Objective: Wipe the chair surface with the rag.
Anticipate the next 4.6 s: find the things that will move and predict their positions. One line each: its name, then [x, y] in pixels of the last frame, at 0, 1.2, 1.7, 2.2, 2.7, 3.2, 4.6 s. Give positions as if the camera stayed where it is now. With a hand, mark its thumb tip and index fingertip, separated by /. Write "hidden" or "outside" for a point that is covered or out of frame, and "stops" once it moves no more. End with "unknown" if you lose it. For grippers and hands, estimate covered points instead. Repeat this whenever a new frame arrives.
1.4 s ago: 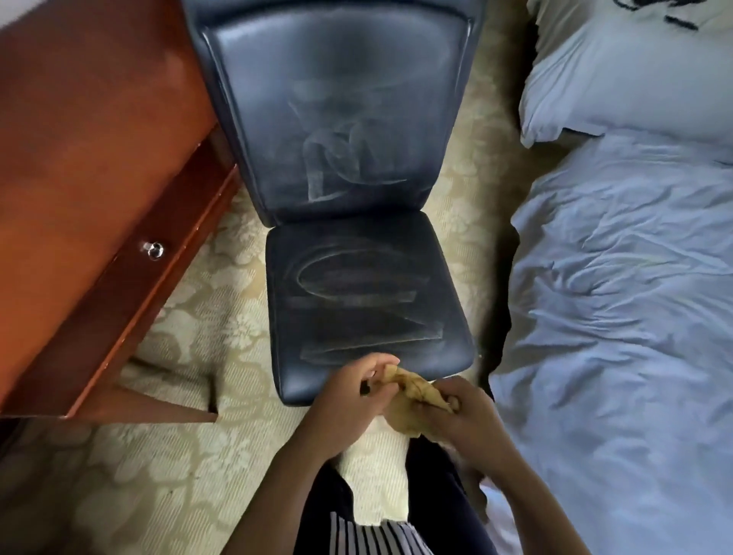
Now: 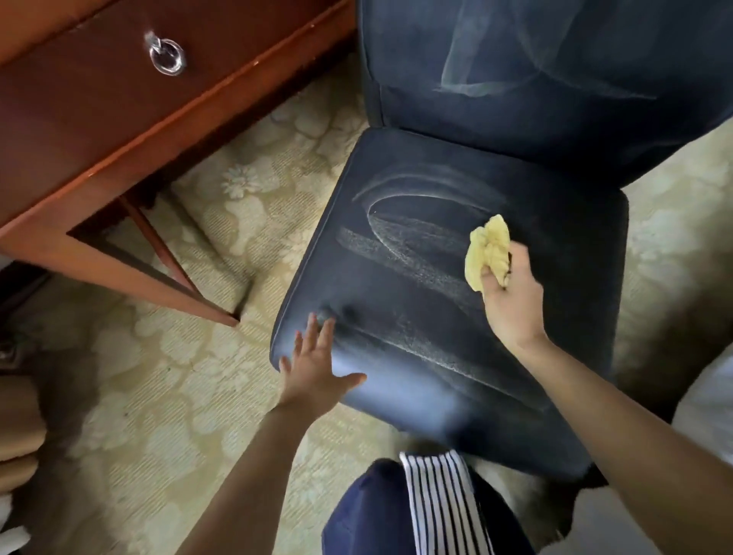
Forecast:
yellow cleaning rag: [488, 253] [492, 358] [421, 291] [447, 378] [497, 324] [479, 384] [560, 367]
black leather swivel chair: [475, 212] [474, 253] [460, 271] [444, 262] [438, 264] [446, 266] [446, 266]
left hand: [363, 371]/[328, 311] [369, 368]/[315, 301] [381, 394]/[350, 346] [369, 381]/[358, 344] [389, 404]/[374, 360] [377, 397]/[365, 358] [359, 388]/[348, 355]
right hand: [485, 266]/[492, 243] [473, 377]/[464, 354] [392, 308]/[386, 283] [441, 408]/[428, 379] [482, 341]/[473, 317] [477, 415]/[463, 385] [542, 386]/[542, 352]

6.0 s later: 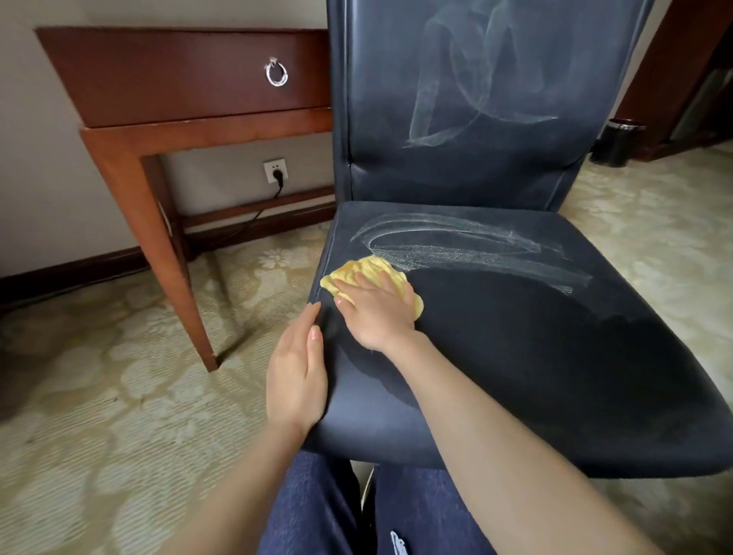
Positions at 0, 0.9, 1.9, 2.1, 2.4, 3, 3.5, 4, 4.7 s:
yellow cleaning rag: [371, 284] [394, 310] [341, 363] [361, 409] [474, 434] [422, 365] [340, 404] [464, 441] [510, 422]
left hand: [311, 328]/[316, 303] [271, 334]/[284, 309] [346, 462]/[307, 374] [341, 469]/[292, 373] [345, 468]/[292, 365] [289, 453]/[296, 366] [260, 374]/[281, 339] [354, 404]/[329, 347] [324, 354]/[301, 317]
right hand: [340, 294]/[331, 279] [389, 327]/[370, 304] [314, 417]/[298, 389] [339, 468]/[320, 435] [455, 466]/[439, 440] [382, 371]/[381, 345] [329, 455]/[305, 434] [479, 458]/[439, 457] [518, 463]/[483, 433]

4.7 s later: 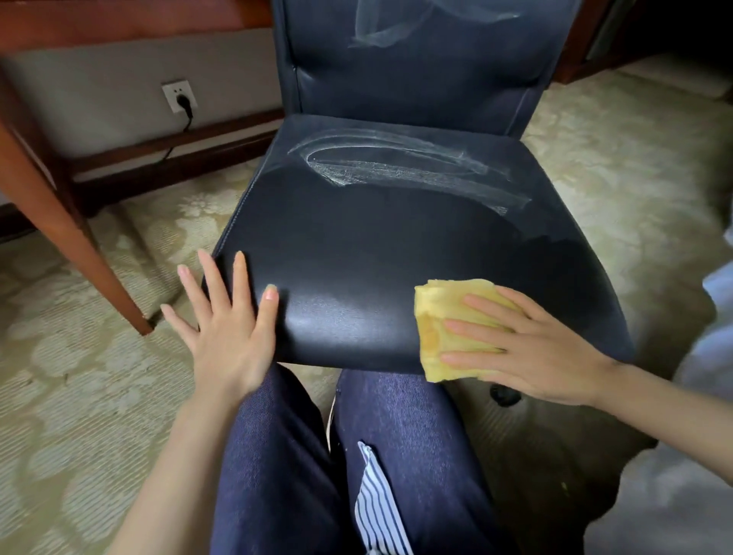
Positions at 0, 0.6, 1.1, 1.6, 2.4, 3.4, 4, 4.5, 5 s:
yellow cleaning rag: [463, 327] [351, 276] [461, 375] [452, 332] [422, 298] [437, 357] [518, 248] [406, 335] [456, 324]
black leather swivel chair: [403, 177] [420, 181] [430, 179] [427, 184] [429, 193] [444, 193] [453, 189] stops
left hand: [270, 288]/[238, 252] [302, 322]/[277, 269] [296, 302]/[262, 254] [285, 281]/[251, 245] [352, 312]/[323, 261] [338, 282]/[285, 240] stops
right hand: [471, 361]/[438, 342] [333, 325]/[312, 301] [475, 419]/[449, 399] [506, 392]/[469, 383] [426, 340]/[398, 313] [451, 383]/[419, 378] [511, 255]/[485, 233] [380, 376]/[367, 337] [453, 352]/[435, 323]

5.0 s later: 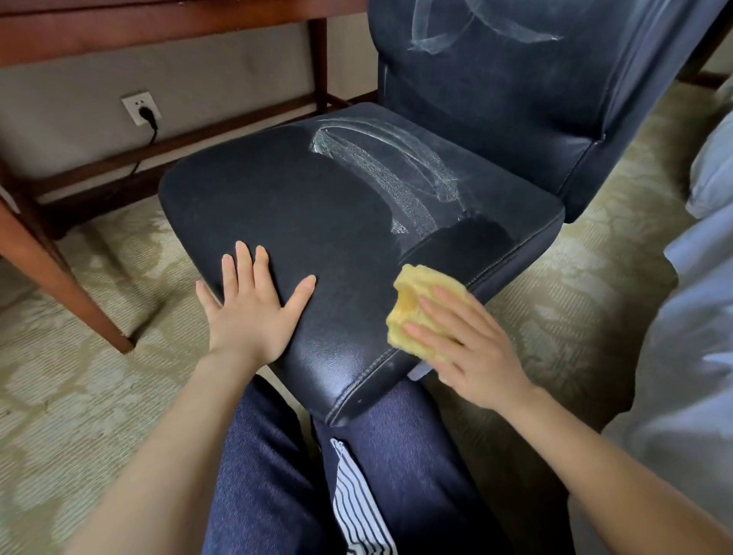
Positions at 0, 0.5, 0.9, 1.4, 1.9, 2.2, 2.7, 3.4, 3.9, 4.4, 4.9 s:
yellow cleaning rag: [426, 310] [446, 233] [383, 270] [487, 263] [521, 207] [479, 256] [452, 276] [549, 206] [524, 253] [430, 346] [512, 232]
black leather swivel chair: [418, 185] [416, 186] [416, 178] [424, 173] [424, 161] [427, 164] [421, 168] [426, 162] [420, 168] stops
left hand: [308, 278]/[257, 245] [310, 281]/[256, 246] [309, 282]/[256, 246] [393, 258]/[380, 226] [395, 254]/[384, 229] [393, 255]/[384, 230] [373, 257]/[381, 229] [381, 260]/[384, 236] [372, 262]/[380, 235] stops
right hand: [425, 338]/[405, 312] [439, 229]/[407, 214] [353, 299]/[341, 271] [476, 280]/[469, 253] [507, 218]/[494, 202] [455, 279]/[447, 258] [436, 309]/[430, 276] [551, 189]/[537, 182] [513, 258]/[526, 233] [403, 378]/[420, 325] [508, 248]/[497, 219]

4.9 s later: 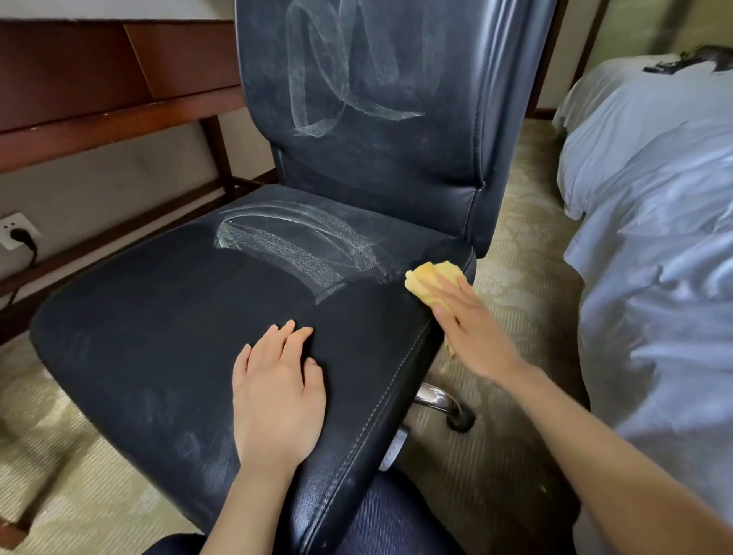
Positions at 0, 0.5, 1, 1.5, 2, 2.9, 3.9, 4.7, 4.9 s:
yellow cleaning rag: [434, 285] [440, 244] [376, 327] [423, 275] [368, 252] [420, 283] [386, 257] [317, 314] [360, 326]
black leather swivel chair: [330, 249] [333, 247] [331, 248] [331, 243] [327, 242] [326, 245] [321, 245] [316, 237] [319, 238]
left hand: [305, 361]/[306, 326] [310, 359]/[310, 328] [307, 353]/[309, 326] [311, 350]/[311, 320] [325, 354]/[322, 324] [323, 340]/[303, 310] [332, 337]/[311, 311] [285, 335]/[302, 311] [247, 330]/[247, 302]
right hand: [435, 302]/[417, 276] [425, 252]/[420, 237] [370, 350]/[356, 337] [417, 267]/[417, 274] [342, 260]/[332, 253] [432, 232]/[407, 246] [381, 265]/[379, 247] [321, 328]/[296, 319] [369, 340]/[343, 330]

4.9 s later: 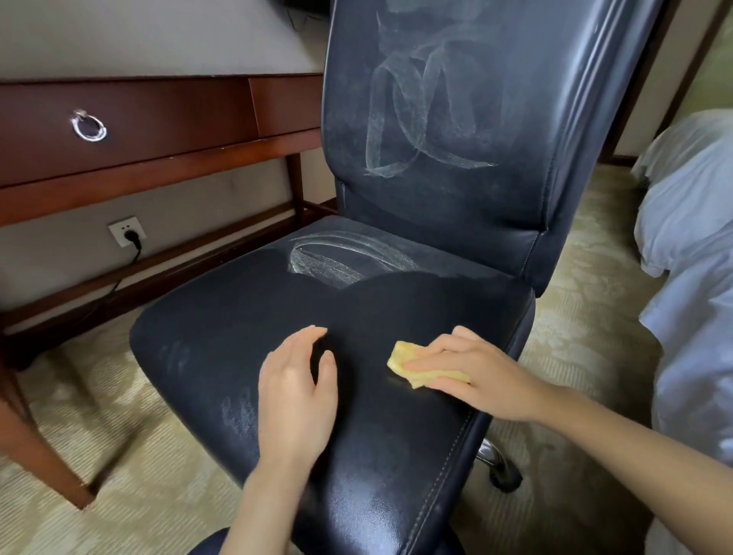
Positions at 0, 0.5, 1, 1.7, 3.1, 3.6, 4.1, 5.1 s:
yellow cleaning rag: [421, 364] [464, 281] [351, 290] [436, 403] [459, 417] [434, 295] [325, 325] [407, 275]
black leather swivel chair: [395, 277] [393, 275] [388, 270] [377, 282] [348, 280] [342, 280] [330, 280] [303, 272]
left hand: [322, 352]/[324, 326] [286, 349]/[278, 327] [284, 347]/[286, 325] [330, 373]/[316, 347] [310, 363]/[310, 334] [281, 370]/[285, 336] [317, 382]/[302, 351] [319, 359]/[276, 308]
right hand: [429, 380]/[405, 365] [465, 283]/[457, 272] [342, 294]/[337, 288] [450, 415]/[432, 409] [464, 425]/[449, 413] [437, 290]/[428, 294] [315, 316]/[306, 313] [406, 273]/[401, 272]

